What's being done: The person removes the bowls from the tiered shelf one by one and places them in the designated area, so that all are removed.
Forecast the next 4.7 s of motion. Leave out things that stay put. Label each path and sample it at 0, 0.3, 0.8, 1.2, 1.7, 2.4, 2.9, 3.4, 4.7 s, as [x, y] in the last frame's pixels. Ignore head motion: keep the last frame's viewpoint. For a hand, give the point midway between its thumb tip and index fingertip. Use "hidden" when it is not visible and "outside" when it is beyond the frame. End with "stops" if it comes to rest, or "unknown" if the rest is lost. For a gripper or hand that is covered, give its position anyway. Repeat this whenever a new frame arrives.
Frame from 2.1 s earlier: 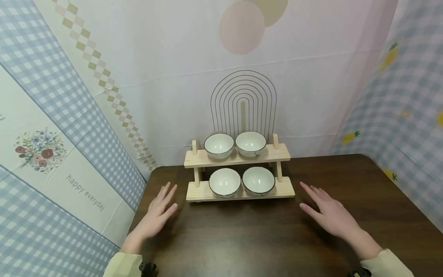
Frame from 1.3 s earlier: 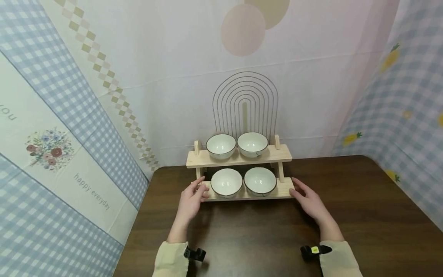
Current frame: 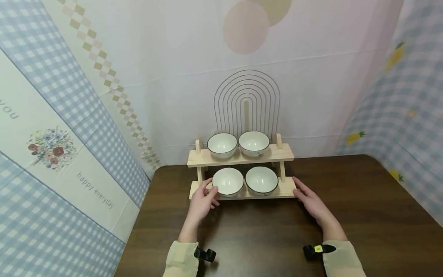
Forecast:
white bowl with dark rim: [228, 182] [228, 182] [228, 182] [228, 182] [228, 181] [225, 187] [234, 202] [262, 217] [291, 212]
left hand: [217, 182] [218, 182] [218, 182] [218, 183] [217, 182] [215, 185] [225, 194] [252, 207] [278, 205]

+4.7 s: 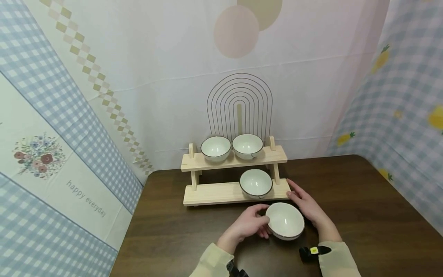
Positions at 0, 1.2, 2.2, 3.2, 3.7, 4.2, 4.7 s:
left hand: [272, 214] [276, 217] [277, 216] [275, 218] [271, 214] [267, 206] [266, 208]

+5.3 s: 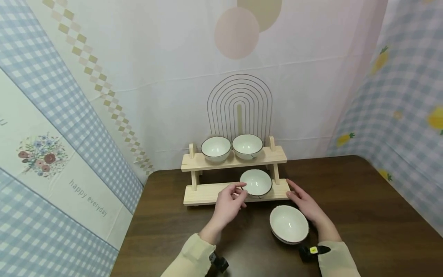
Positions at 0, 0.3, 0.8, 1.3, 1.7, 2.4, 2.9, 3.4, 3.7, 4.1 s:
left hand: [250, 188] [245, 183] [244, 179] stops

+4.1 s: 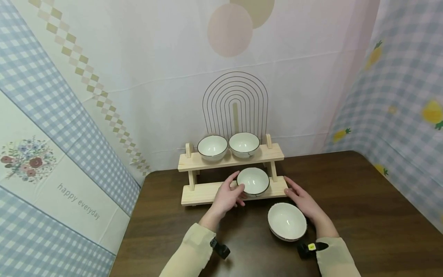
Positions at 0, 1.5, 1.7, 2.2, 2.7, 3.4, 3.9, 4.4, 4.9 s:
white bowl with dark rim: [253, 182] [249, 198] [247, 203] [245, 204] [246, 214] [248, 222] stops
left hand: [244, 178] [239, 195] [238, 198] [235, 198] [238, 205] [241, 211] stops

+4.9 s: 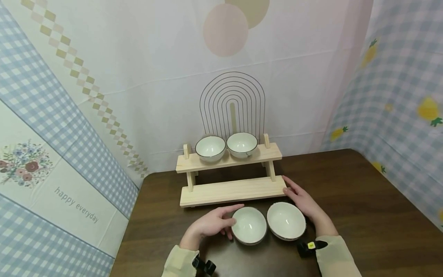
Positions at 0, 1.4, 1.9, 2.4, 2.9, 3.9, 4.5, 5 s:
left hand: [242, 213] [243, 213] [243, 213] [243, 212] [239, 209] [210, 170] [198, 151] [200, 146]

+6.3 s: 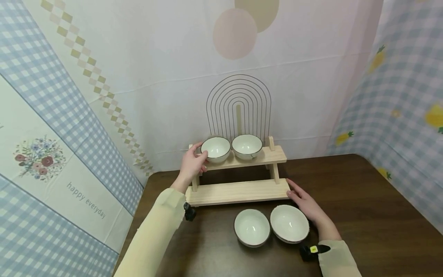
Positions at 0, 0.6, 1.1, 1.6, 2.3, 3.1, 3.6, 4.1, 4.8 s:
white bowl with dark rim: [215, 149] [216, 150] [215, 150] [214, 149] [211, 153] [208, 160] [214, 176] [217, 193] [220, 204]
left hand: [207, 147] [207, 147] [207, 148] [204, 149] [202, 155] [198, 162] [203, 179] [208, 190] [211, 199]

